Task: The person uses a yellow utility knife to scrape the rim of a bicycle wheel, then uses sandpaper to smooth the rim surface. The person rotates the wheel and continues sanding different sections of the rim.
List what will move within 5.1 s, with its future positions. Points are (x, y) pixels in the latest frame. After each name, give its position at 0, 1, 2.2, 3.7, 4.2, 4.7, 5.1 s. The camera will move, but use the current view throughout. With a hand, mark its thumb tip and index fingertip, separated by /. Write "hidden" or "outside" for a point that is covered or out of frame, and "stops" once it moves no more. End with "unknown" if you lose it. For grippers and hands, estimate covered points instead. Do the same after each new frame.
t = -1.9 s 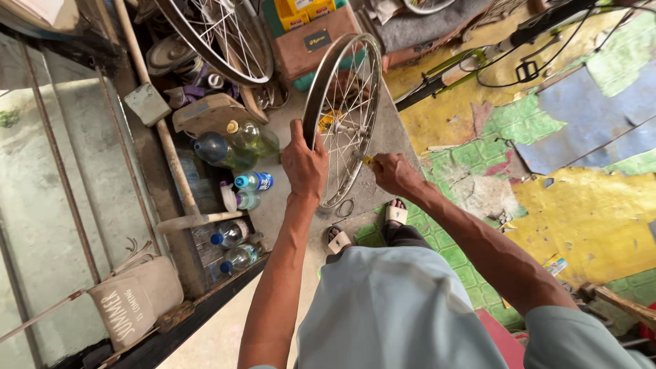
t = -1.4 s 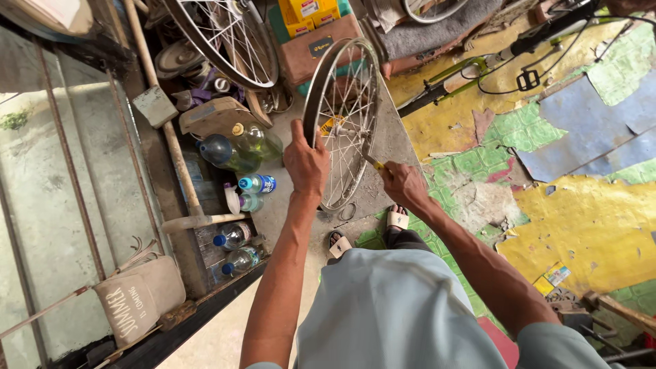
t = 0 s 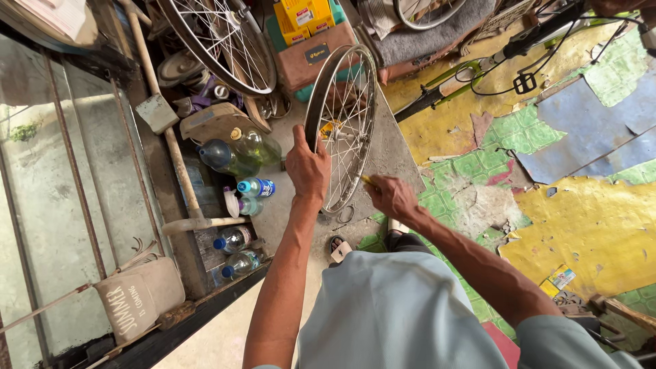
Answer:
bare silver spoked bicycle wheel: (342, 129) (335, 145) (321, 146) (311, 145) (314, 144) stops
yellow utility knife: (371, 182) (350, 183) (350, 176) (350, 174) (349, 179) (350, 176) (351, 166)
left hand: (319, 134)/(309, 132) (327, 137)/(307, 114) (302, 133)/(292, 124) (287, 131)/(276, 126) (292, 130)/(282, 123) (292, 129)/(281, 120) (294, 129)/(287, 126)
right hand: (367, 181)/(374, 188) (333, 176)/(336, 181) (344, 176)/(345, 174) (346, 167)/(350, 172) (342, 175)/(344, 182) (342, 172)/(348, 183) (350, 164)/(356, 176)

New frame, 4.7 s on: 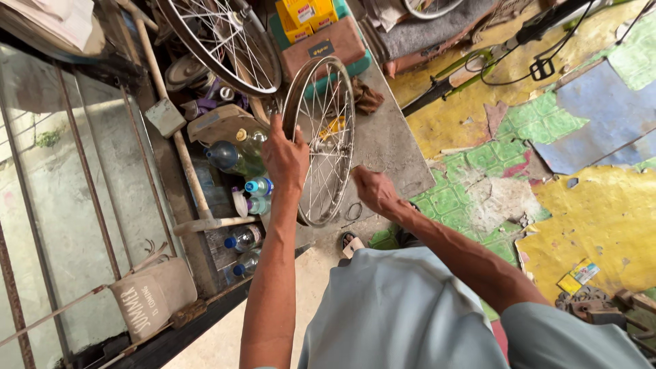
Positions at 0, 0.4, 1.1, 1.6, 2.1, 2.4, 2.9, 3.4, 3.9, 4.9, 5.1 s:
left hand: (297, 128)/(286, 120) (299, 128)/(292, 126) (312, 130)/(303, 120) (313, 132)/(299, 117) (306, 128)/(293, 119) (299, 129)/(292, 129) (295, 128)/(285, 125) (293, 130)/(280, 124) (309, 130)/(297, 121) (290, 136)/(274, 129) (293, 133)/(277, 125)
right hand: (349, 170)/(356, 180) (357, 161)/(363, 173) (359, 162)/(367, 176) (363, 166)/(370, 178) (356, 174)/(356, 162) (356, 170)/(355, 160) (358, 165)/(360, 177) (351, 177)/(361, 194) (356, 163)/(372, 179) (347, 168)/(355, 182) (354, 166)/(363, 182)

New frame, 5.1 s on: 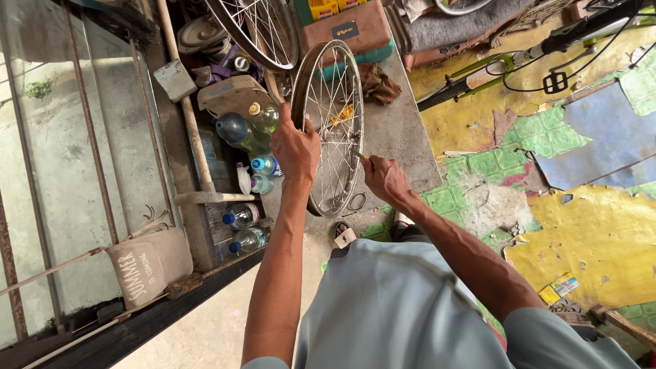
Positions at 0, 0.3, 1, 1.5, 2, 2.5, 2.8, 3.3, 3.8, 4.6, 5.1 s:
bare silver spoked bicycle wheel: (328, 129) (332, 128) (331, 127) (318, 127) (320, 128) (319, 127) (317, 127) (319, 129) (320, 133) (338, 132) (362, 126)
yellow utility knife: (365, 159) (364, 158) (361, 160) (364, 158) (363, 154) (356, 160) (356, 158) (368, 163) (377, 175) (388, 167) (430, 204)
left hand: (306, 113)/(291, 103) (309, 114)/(299, 106) (309, 110)/(300, 104) (288, 103)/(275, 100) (294, 113)/(283, 112) (289, 114)/(280, 113) (290, 112)/(275, 111) (289, 115)/(277, 116) (292, 126)/(277, 121) (350, 123)/(303, 91) (396, 98)/(363, 93)
right hand: (362, 155)/(368, 173) (361, 156)/(372, 171) (361, 157)/(369, 176) (361, 151)/(367, 165) (361, 152)/(363, 167) (353, 157)/(359, 171) (354, 157)/(360, 170) (363, 159)/(369, 174) (371, 172)/(378, 178) (379, 168)/(382, 175) (424, 203)/(423, 207)

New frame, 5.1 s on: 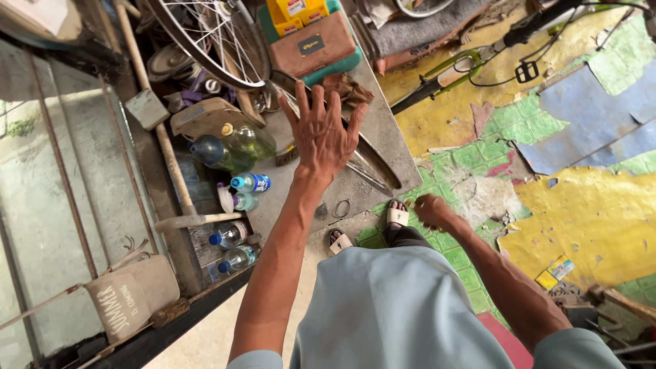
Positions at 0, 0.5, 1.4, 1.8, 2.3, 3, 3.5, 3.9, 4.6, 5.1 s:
bare silver spoked bicycle wheel: (336, 135) (337, 130) (340, 135) (329, 151) (310, 157) (323, 144) (318, 143) (317, 144) (319, 141) (323, 139)
yellow utility knife: (416, 204) (361, 180) (347, 173) (406, 195) (368, 168) (353, 160) (350, 164) (354, 161) (353, 161) (374, 150)
left hand: (364, 106)/(334, 103) (369, 95)/(334, 90) (359, 107)/(325, 117) (327, 156)/(322, 151) (279, 139)/(257, 122) (300, 130)/(282, 100) (286, 130)/(268, 106) (286, 131)/(268, 104) (289, 125)/(272, 97) (294, 127)/(286, 92)
right hand: (410, 204)/(410, 207) (356, 172)/(354, 177) (342, 169)/(343, 179) (401, 195)/(409, 203) (367, 170)/(369, 169) (350, 161)/(354, 164) (349, 163)/(346, 164) (349, 162)/(357, 165) (350, 160)/(358, 164) (377, 153)/(373, 148)

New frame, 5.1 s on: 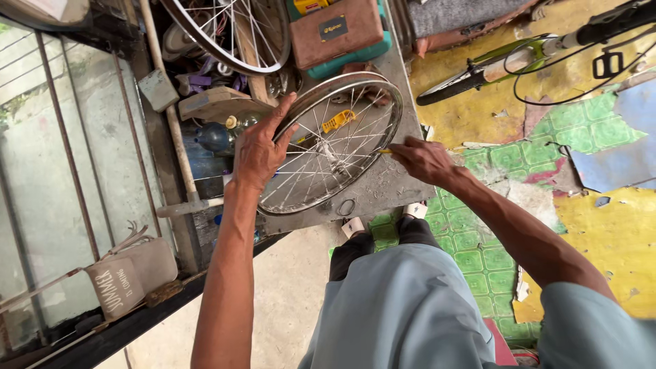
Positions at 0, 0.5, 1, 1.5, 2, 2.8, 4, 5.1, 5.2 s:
bare silver spoked bicycle wheel: (326, 145) (335, 144) (342, 148) (330, 145) (348, 155) (352, 163) (361, 143) (355, 136) (356, 137)
yellow utility knife: (388, 152) (369, 155) (381, 156) (406, 172) (351, 182) (359, 185) (425, 194) (374, 167) (377, 166)
left hand: (298, 128)/(291, 93) (317, 129)/(312, 88) (325, 135)/(324, 97) (305, 110)/(291, 79) (349, 145)/(336, 106) (373, 163)/(370, 125) (357, 108)/(339, 83) (352, 88)/(346, 95) (352, 88)/(344, 103)
right hand: (391, 156)/(388, 149) (376, 156)/(365, 150) (381, 151)/(375, 147) (404, 173)/(403, 171) (359, 184)/(351, 181) (361, 188)/(363, 185) (410, 198)/(423, 180) (372, 161)/(365, 165) (374, 161)/(370, 167)

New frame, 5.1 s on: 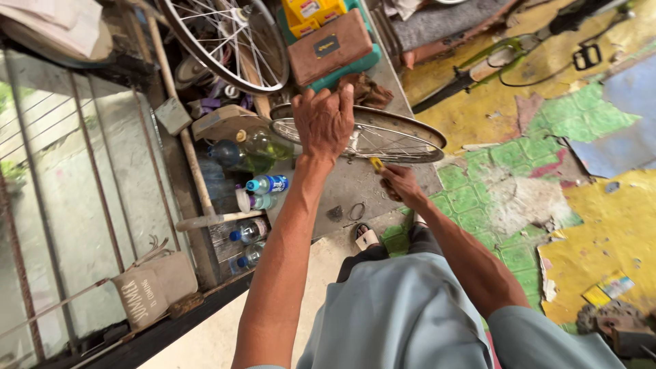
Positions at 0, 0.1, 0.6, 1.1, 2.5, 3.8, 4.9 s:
bare silver spoked bicycle wheel: (358, 134) (359, 135) (360, 135) (359, 133) (310, 184) (274, 192) (264, 196)
yellow utility knife: (379, 167) (382, 167) (375, 170) (355, 190) stops
left hand: (350, 89)/(346, 98) (351, 89)/(344, 105) (353, 89)/(343, 108) (351, 85)/(347, 91) (290, 194)/(279, 192) (235, 192)/(226, 185) (222, 190)/(212, 183)
right hand: (376, 164)/(370, 170) (378, 165)/(376, 172) (373, 173)/(368, 178) (347, 192)/(345, 181) (363, 118)/(363, 112) (347, 165)/(340, 137) (407, 190)/(418, 164)

